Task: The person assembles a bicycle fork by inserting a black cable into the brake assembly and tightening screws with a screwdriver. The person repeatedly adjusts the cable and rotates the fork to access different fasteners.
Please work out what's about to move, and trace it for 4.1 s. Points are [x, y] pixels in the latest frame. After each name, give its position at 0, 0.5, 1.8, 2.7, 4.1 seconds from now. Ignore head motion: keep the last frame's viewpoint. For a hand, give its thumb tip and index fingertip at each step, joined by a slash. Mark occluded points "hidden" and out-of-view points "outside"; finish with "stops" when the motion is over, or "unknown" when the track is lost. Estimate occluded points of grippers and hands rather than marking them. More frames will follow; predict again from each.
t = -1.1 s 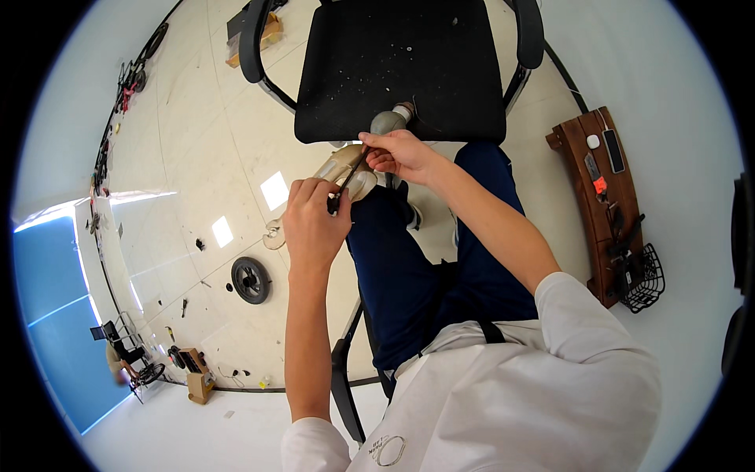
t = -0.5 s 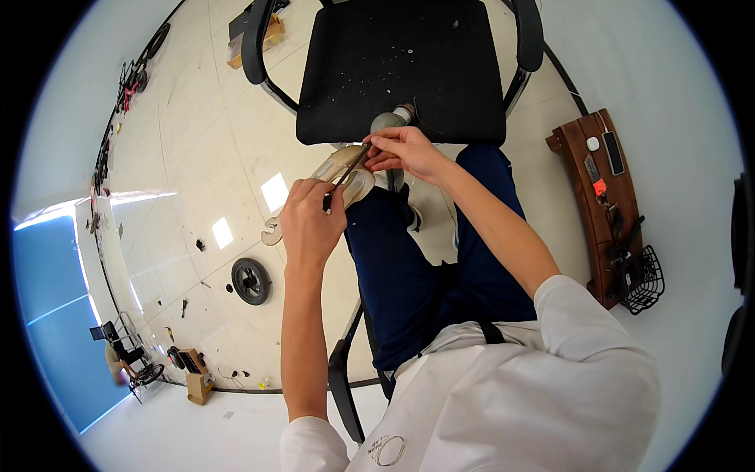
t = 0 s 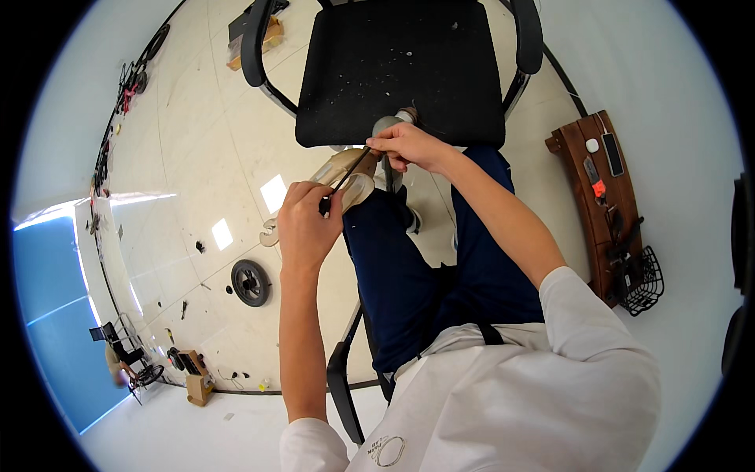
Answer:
beige bicycle fork with grey stem: [354, 162] [355, 161] [355, 158] [368, 162] [436, 62]
left hand: [338, 193]/[331, 192] [339, 193]/[331, 195] [324, 198]/[318, 194] [324, 190]/[321, 188] [381, 85]/[369, 79]
right hand: [368, 142]/[375, 156] [369, 139]/[374, 150] [365, 129]/[375, 145] [404, 99]/[404, 113] outside

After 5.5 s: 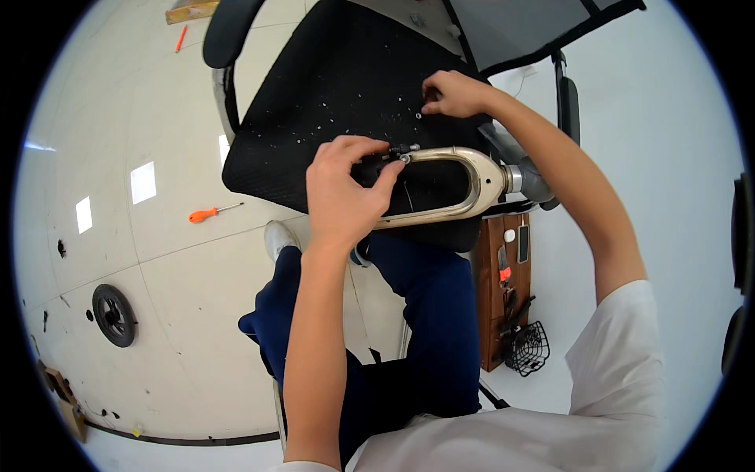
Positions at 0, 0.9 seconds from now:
left hand: [394, 164]/[382, 148] [420, 162]/[415, 137]
right hand: [423, 113]/[430, 101] [509, 85]/[487, 110]

